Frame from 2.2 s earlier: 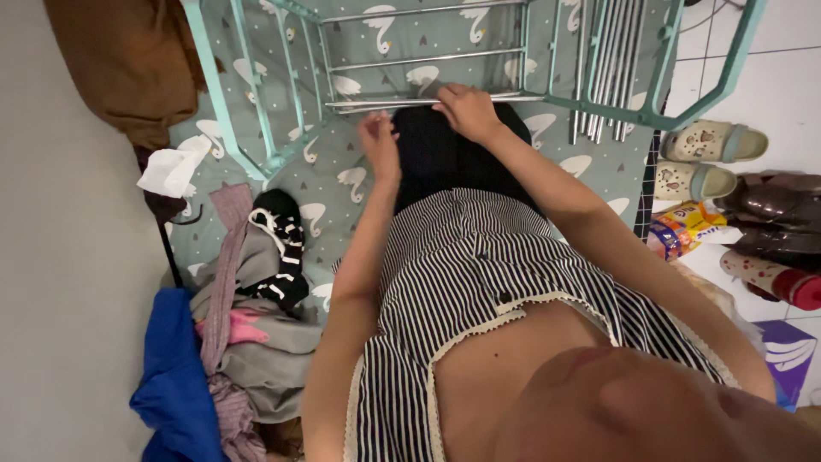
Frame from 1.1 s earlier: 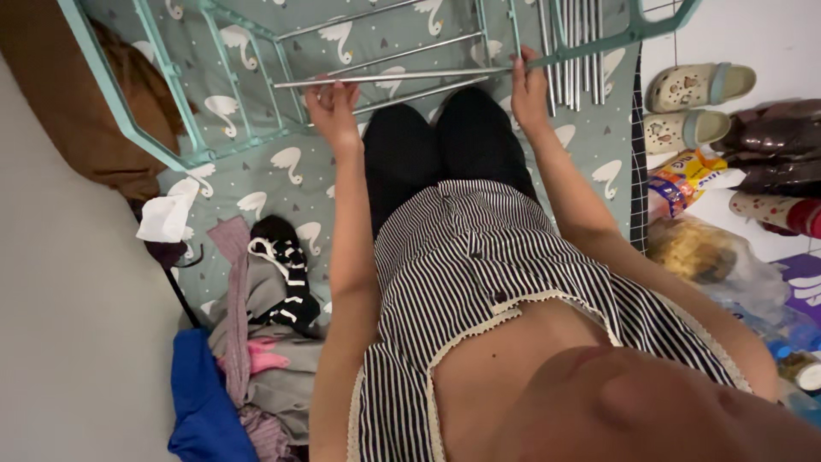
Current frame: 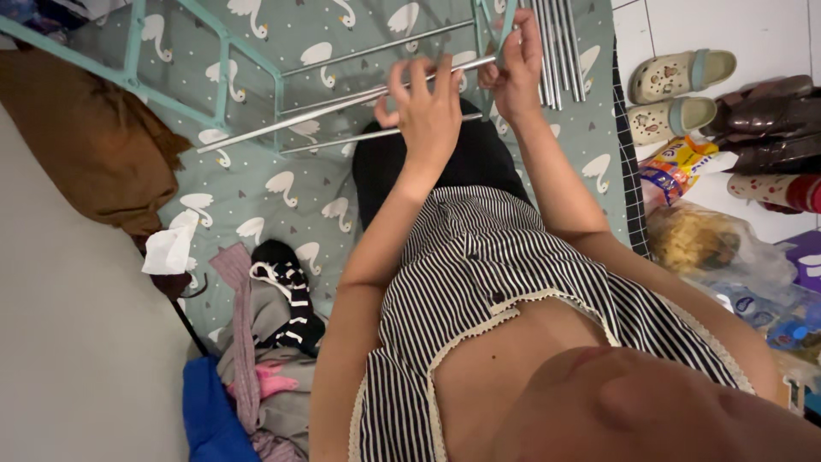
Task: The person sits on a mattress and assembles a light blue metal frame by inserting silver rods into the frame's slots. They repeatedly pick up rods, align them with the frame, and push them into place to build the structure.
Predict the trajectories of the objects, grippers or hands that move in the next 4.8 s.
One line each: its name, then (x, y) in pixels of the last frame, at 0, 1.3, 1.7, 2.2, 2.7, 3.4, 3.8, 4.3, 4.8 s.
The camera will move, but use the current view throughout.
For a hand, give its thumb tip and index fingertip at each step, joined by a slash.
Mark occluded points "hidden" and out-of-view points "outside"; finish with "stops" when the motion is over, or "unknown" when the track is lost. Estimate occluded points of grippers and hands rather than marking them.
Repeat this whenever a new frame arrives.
light blue ladder-shaped side frame: (160, 64) (148, 76) (154, 81) (157, 74) (154, 68) (142, 27) (142, 33) (145, 60) (231, 54)
light blue ladder-shaped side frame: (498, 19) (493, 6) outside outside outside outside outside outside (567, 18)
silver rod: (349, 104) (500, 37) (511, 11) outside (559, 29) outside hidden hidden hidden
silver rod: (378, 135) (386, 132) (394, 126) (396, 122) (407, 109) (405, 89) (404, 94) (394, 119) (456, 132)
silver rod: (366, 94) (381, 88) (386, 78) (389, 75) (394, 64) (388, 47) (383, 52) (382, 73) (452, 92)
silver rod: (378, 49) (378, 43) (377, 33) (380, 28) (383, 18) outside (379, 2) (377, 27) (441, 58)
left hand: (456, 81)/(447, 65) (486, 45)/(501, 44) (495, 23)/(506, 4) (500, 4)/(514, 7) (512, 14)/(527, 3) (515, 12)/outside (511, 11)/outside (527, 7)/outside (458, 104)/(462, 97)
right hand: (517, 34)/(502, 30) (498, 24)/(500, 30) (494, 27)/(510, 1) (472, 87)/(480, 75) (569, 7)/outside outside outside (482, 65)/(500, 18) (559, 64)/(541, 75)

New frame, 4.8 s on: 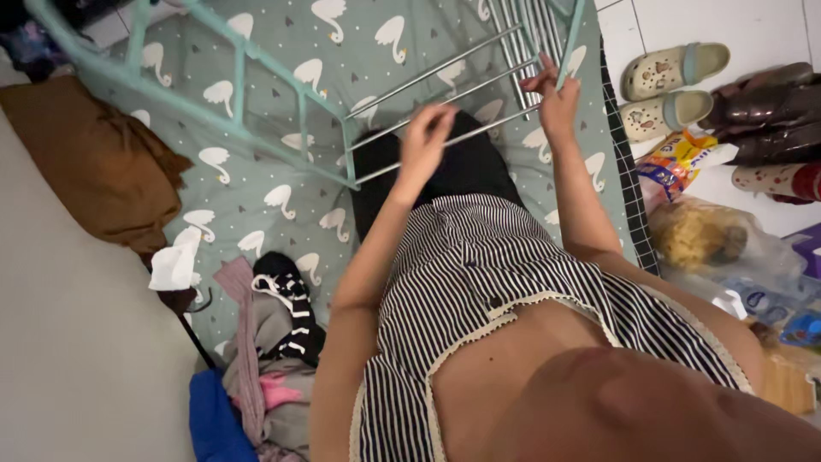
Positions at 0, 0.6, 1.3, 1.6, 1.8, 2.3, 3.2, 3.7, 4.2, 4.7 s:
light blue ladder-shaped side frame: (231, 77) (305, 79) (311, 65) (324, 66) (330, 71) (331, 76) (328, 71) (321, 51) (309, 51) (318, 61)
light blue ladder-shaped side frame: (554, 26) (565, 53) (565, 53) (555, 59) (549, 62) (532, 75) (524, 71) (534, 44) stops
silver rod: (452, 141) (460, 138) (459, 117) (455, 118) (457, 121) (462, 113) (456, 111) (468, 108) (466, 109) (474, 119)
silver rod: (446, 103) (453, 111) (439, 103) (442, 109) (443, 115) (386, 125) (425, 121) (455, 107) stops
silver rod: (434, 71) (447, 84) (434, 80) (441, 100) (445, 111) (404, 117) hidden hidden hidden hidden
left hand: (450, 115)/(454, 108) (342, 143)/(343, 145) (318, 96)/(331, 112) (332, 84)/(340, 106) (335, 92)/(345, 101) (332, 88)/(342, 103) (331, 88)/(341, 105) (328, 91)/(338, 101) (320, 98)/(332, 110) (326, 106)/(337, 117)
right hand: (549, 71)/(532, 82) (573, 70)/(558, 83) (582, 61)/(581, 62) (563, 66)/(561, 65) (559, 72)/(558, 63) (430, 124)/(429, 99) (374, 137)/(382, 128) (380, 138)/(391, 132) (391, 139)/(402, 130) (395, 143)/(404, 137)

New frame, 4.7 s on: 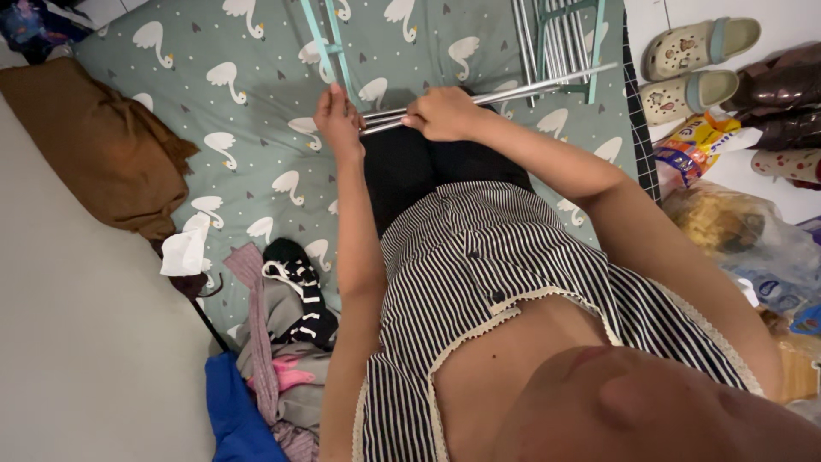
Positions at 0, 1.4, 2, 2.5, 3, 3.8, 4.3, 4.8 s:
light blue ladder-shaped side frame: (325, 38) (274, 22) outside outside (269, 45) (291, 74) (288, 73) (274, 78)
light blue ladder-shaped side frame: (571, 28) (571, 28) (571, 28) (571, 28) (508, 4) (511, 46) (528, 29) (524, 29)
silver rod: (488, 98) hidden outside hidden hidden hidden hidden hidden
silver rod: (507, 99) (507, 99) (507, 99) (507, 99) (418, 63) (416, 103) (421, 105) (407, 92)
silver rod: hidden (413, 97) (413, 97) (413, 97) (398, 98) (425, 92) (431, 95) (431, 89)
left hand: (333, 86)/(345, 98) (290, 132)/(302, 143) (289, 136)/(302, 144) (289, 133)/(302, 143) (288, 124)/(299, 138) (314, 84)/(314, 95) (308, 106)/(317, 130) (280, 95)/(295, 121)

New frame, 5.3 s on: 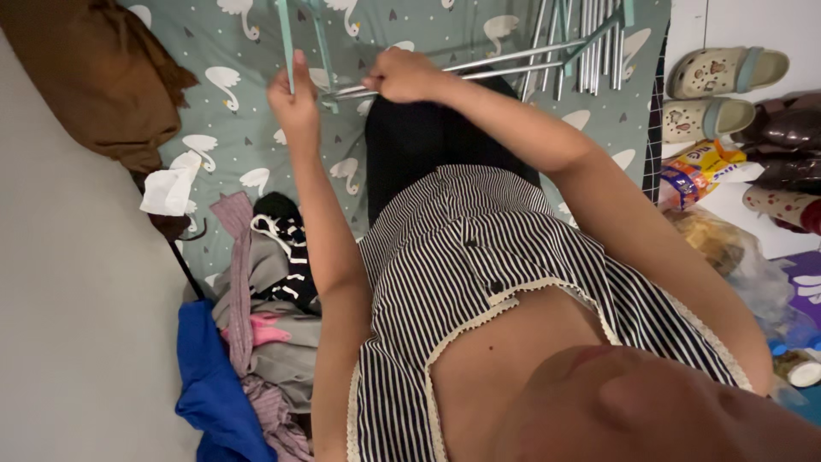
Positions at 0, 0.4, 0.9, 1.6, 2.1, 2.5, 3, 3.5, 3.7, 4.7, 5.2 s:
light blue ladder-shaped side frame: (301, 28) (298, 21) (289, 17) (306, 13) outside stops
light blue ladder-shaped side frame: (597, 23) (598, 26) (589, 21) (580, 33) (561, 39) (558, 22) (537, 7) (533, 10) (526, 14) outside outside
silver rod: (455, 68) (452, 77) (451, 75) (454, 82) (425, 107) (432, 101) (412, 122) (446, 122) (425, 124) outside (611, 30)
silver rod: (468, 77) (458, 86) (361, 86) (448, 75) (436, 90) (432, 86) (423, 84) stops
left hand: (298, 57)/(307, 92) (290, 51)/(304, 86) (287, 56)/(302, 82) (307, 72)/(266, 67) (536, 75)/(533, 67) (535, 50)/(535, 41) (516, 60)/(516, 51) (509, 66)/(503, 81) (513, 58)/(499, 82) unknown
right hand: (366, 81)/(385, 88) (365, 95)/(379, 88) (366, 90)/(393, 103) (380, 111)/(368, 101) (381, 138)/(368, 119) (533, 58)/(571, 43) (533, 10)/(514, 37) (522, 19)/(511, 45) (513, 31)/(510, 46) (541, 84)/(542, 81) (625, 9)/outside

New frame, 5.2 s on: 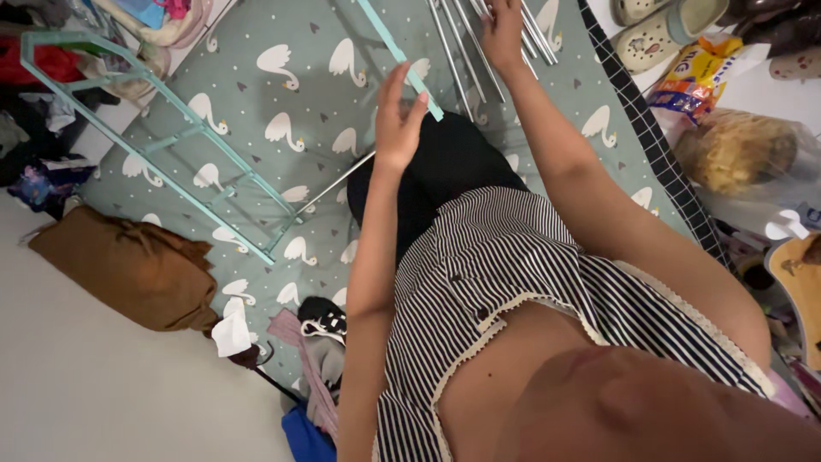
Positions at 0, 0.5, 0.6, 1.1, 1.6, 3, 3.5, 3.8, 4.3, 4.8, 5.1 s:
light blue ladder-shaped side frame: (167, 141) (167, 141) (167, 141) (167, 141) (167, 141) (180, 203) (169, 208) (166, 212) (262, 151) (287, 136) (279, 126)
light blue ladder-shaped side frame: (391, 45) (398, 46) (397, 49) (390, 76) (397, 71) (421, 63) (425, 58) (434, 58) (427, 68) (435, 68) (421, 67)
silver rod: (357, 167) (357, 167) (357, 167) (357, 167) (338, 164) (348, 151) (350, 138) (356, 136) (381, 153) (393, 164) (401, 167)
left hand: (424, 93)/(404, 60) (429, 99)/(409, 68) (428, 99)/(408, 68) (303, 146)/(284, 136) (309, 207)/(290, 231) (230, 211)/(252, 202) (227, 217)/(257, 215) (215, 211)/(247, 209) (306, 189)/(292, 195) (348, 188)/(324, 188) (407, 135)/(399, 132)
right hand: (486, 15)/outside (484, 30)/(480, 5) (481, 27)/(479, 3) (385, 153)/(383, 149) (354, 157)/(354, 149) (345, 161)/(351, 146) (323, 175)/(329, 167) (332, 172)/(340, 163) (357, 194)/(356, 185) (373, 207)/(373, 199) (373, 215)/(369, 210)

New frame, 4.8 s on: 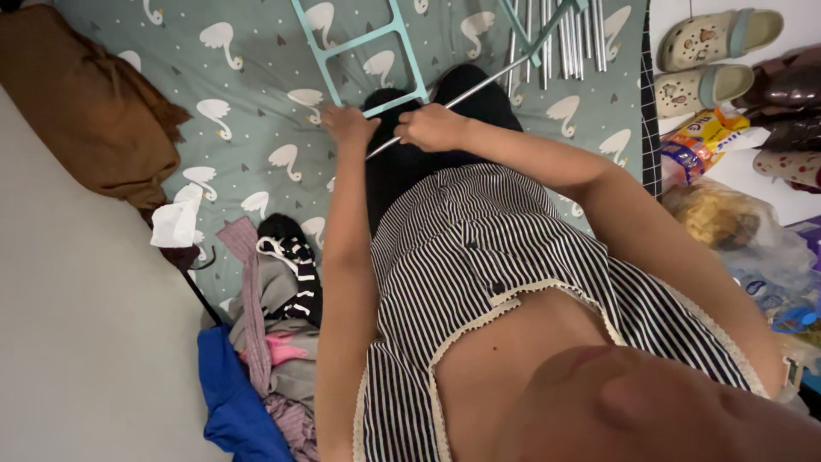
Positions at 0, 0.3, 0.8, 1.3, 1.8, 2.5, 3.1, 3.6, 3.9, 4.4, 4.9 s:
light blue ladder-shaped side frame: (353, 26) (355, 6) (355, 6) (355, 6) (355, 6) (355, 6) (355, 6) (355, 6) (355, 6) (355, 6) (343, 17)
light blue ladder-shaped side frame: (539, 19) (515, 15) outside (476, 6) (470, 9) (391, 16) outside outside outside outside outside
silver rod: (443, 108) (444, 115) (434, 83) (393, 131) (436, 155) (357, 220) (423, 59) outside outside hidden hidden
left hand: (377, 117)/(351, 107) (462, 85)/(453, 79) (489, 25)/(493, 27) (492, 75)/(482, 75) (474, 91)/(466, 116) (422, 155)/(424, 171) outside (340, 8)/(330, 3) (328, 56)/(294, 52) (321, 43)/(304, 39) (295, 43)/(305, 55)
right hand: (405, 144)/(408, 136) (399, 154)/(396, 147) (477, 156)/(470, 147) (490, 8)/(472, 18) (461, 33)/(443, 42) (453, 30)/(450, 20) (449, 118)/(425, 115) outside outside (374, 47)/(380, 1) (391, 21)/outside

